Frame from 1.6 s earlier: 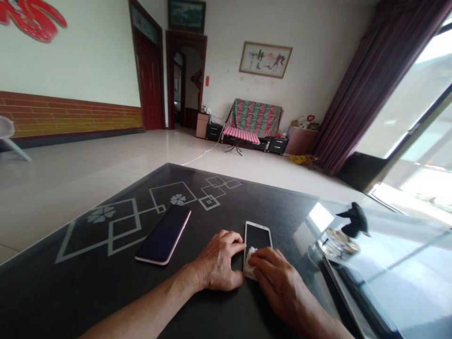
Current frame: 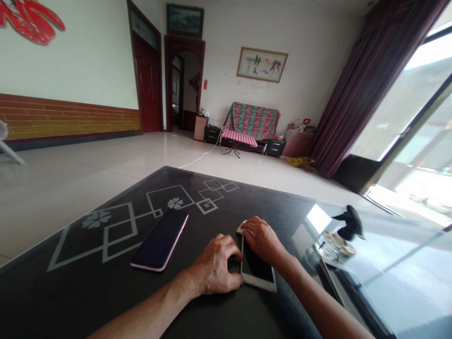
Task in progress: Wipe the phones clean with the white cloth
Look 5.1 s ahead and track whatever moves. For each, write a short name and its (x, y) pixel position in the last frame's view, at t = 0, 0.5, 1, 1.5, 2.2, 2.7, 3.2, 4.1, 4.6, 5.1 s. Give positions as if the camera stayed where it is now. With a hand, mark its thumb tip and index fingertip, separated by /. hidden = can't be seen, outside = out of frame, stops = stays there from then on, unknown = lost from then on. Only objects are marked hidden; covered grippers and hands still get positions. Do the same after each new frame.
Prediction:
small white cloth: (242, 228) (246, 239) (250, 269) (257, 242) (263, 247) (268, 276) (262, 277) (276, 272) (259, 260) (266, 261)
left hand: (240, 280)/(242, 262) (243, 282)/(243, 264) (242, 281)/(244, 260) (244, 283)/(247, 258) (244, 284)/(247, 258) (244, 282)/(249, 260) (242, 282)/(249, 261) (230, 269)/(251, 262) (231, 269)/(251, 263) (239, 273)/(249, 272)
right hand: (246, 229)/(240, 231) (251, 244)/(243, 246) (257, 279)/(243, 275) (262, 247)/(253, 245) (267, 254)/(259, 249) (276, 289)/(264, 284) (272, 290)/(259, 290) (284, 279)/(272, 279) (267, 279)/(252, 272) (273, 273)/(260, 267)

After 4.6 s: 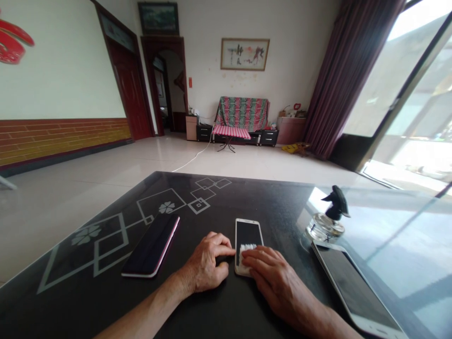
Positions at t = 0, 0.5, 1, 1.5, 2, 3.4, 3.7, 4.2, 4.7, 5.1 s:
white smartphone: (249, 244) (248, 246) (247, 245) (249, 248) (248, 246) (257, 257) stops
small white cloth: (247, 252) (256, 252) (237, 240) (248, 224) (245, 236) (247, 226) (253, 222) (252, 225) stops
left hand: (223, 264)/(241, 256) (231, 267)/(240, 265) (233, 269)/(235, 274) (235, 269)/(237, 273) (234, 269)/(235, 275) (237, 267)/(237, 275) (236, 269)/(237, 275) (235, 272)/(238, 274) (236, 273)/(240, 276) (239, 274)/(241, 275)
right hand: (256, 270)/(241, 265) (262, 263)/(250, 258) (243, 248)/(233, 248) (252, 228)/(244, 227) (253, 244)/(243, 245) (254, 230)/(245, 229) (261, 229)/(252, 225) (259, 233)/(252, 229) (257, 235)/(250, 230) (256, 233)/(248, 228)

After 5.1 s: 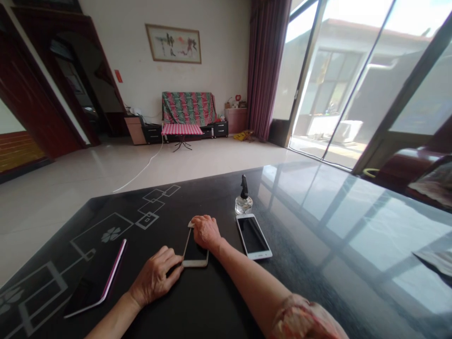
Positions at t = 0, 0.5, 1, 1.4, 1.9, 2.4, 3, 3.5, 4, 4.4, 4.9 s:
small white cloth: (191, 223) (194, 223) (192, 225) (190, 233) (192, 233) (199, 227) (195, 224) (197, 237) (197, 233) (196, 220) (200, 247)
right hand: (196, 227)/(192, 224) (196, 228)/(192, 224) (194, 233)/(187, 232) (196, 243)/(187, 240) (198, 243)/(188, 238) (201, 233)/(197, 233) (199, 227)/(191, 228) (201, 241)/(196, 245) (199, 235)/(196, 240) (198, 223)/(195, 228) (202, 255)/(197, 260)

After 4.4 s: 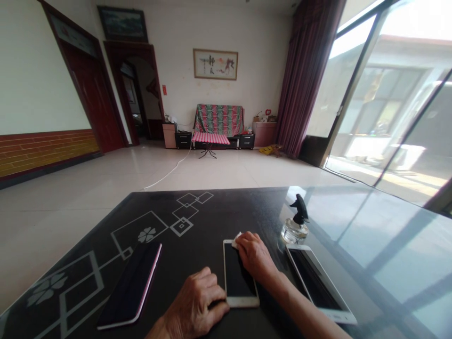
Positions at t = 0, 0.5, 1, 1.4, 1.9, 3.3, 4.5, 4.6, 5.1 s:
white smartphone: (239, 272) (238, 271) (240, 273) (239, 272) (238, 270) (237, 262) (237, 270) stops
small white cloth: (237, 240) (247, 280) (237, 251) (232, 243) (243, 278) hidden (225, 261) (223, 256) (232, 238)
right hand: (240, 244)/(235, 249) (251, 292)/(243, 296) (240, 253)/(237, 262) (233, 247)/(229, 255) (243, 288)/(234, 290) unknown

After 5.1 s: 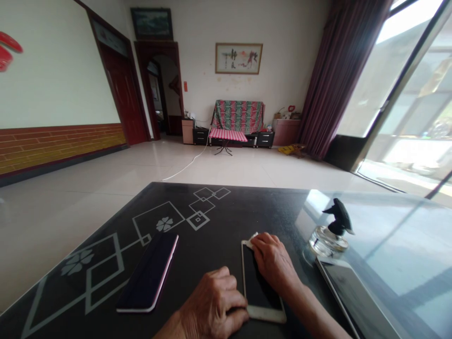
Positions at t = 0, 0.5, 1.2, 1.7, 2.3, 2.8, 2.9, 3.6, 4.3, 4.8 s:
white smartphone: (261, 280) (265, 285) (254, 284) (254, 282) (245, 262) (244, 261) (245, 261) (244, 262) (243, 262) (246, 265)
small white cloth: (253, 240) (249, 239) (241, 238) (262, 246) (263, 248) (251, 260) (245, 265) (263, 248) (244, 249) (249, 244)
left hand: (248, 313)/(244, 313) (248, 312)/(242, 313) (238, 309)/(238, 310) (239, 311)/(239, 311) (228, 281)/(225, 260) (236, 293)/(224, 267) (236, 292)/(224, 267) (235, 295)/(224, 266) (235, 295)/(224, 267) (239, 291)/(228, 274)
right hand: (254, 245)/(249, 247) (250, 242)/(245, 246) (245, 240)/(238, 242) (266, 252)/(259, 249) (266, 254)/(261, 251) (254, 265)/(247, 266) (248, 273)/(240, 274) (264, 253)/(258, 251) (248, 258)/(239, 255) (254, 251)/(246, 247)

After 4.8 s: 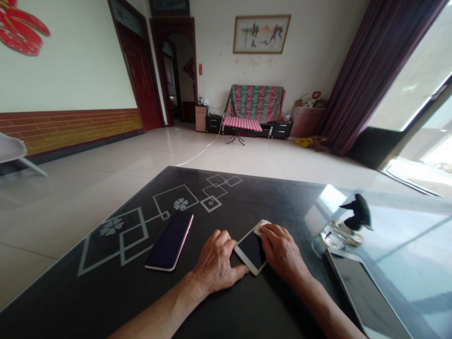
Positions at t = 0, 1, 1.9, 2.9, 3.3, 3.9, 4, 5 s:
small white cloth: (260, 229) (268, 229) (241, 245) (270, 231) (267, 231) (265, 241) (265, 244) (256, 240)
left hand: (248, 267)/(239, 252) (235, 258)/(240, 252) (224, 250)/(236, 250) (248, 271)/(245, 236) (241, 264)/(240, 232) (236, 262)/(241, 232) (236, 262)/(240, 231) (233, 254)/(240, 231)
right hand: (264, 235)/(257, 231) (271, 237)/(263, 231) (248, 256)/(237, 254) (275, 235)/(269, 231) (273, 236)/(266, 231) (269, 245)/(261, 244) (271, 251)/(261, 249) (261, 247)/(252, 245)

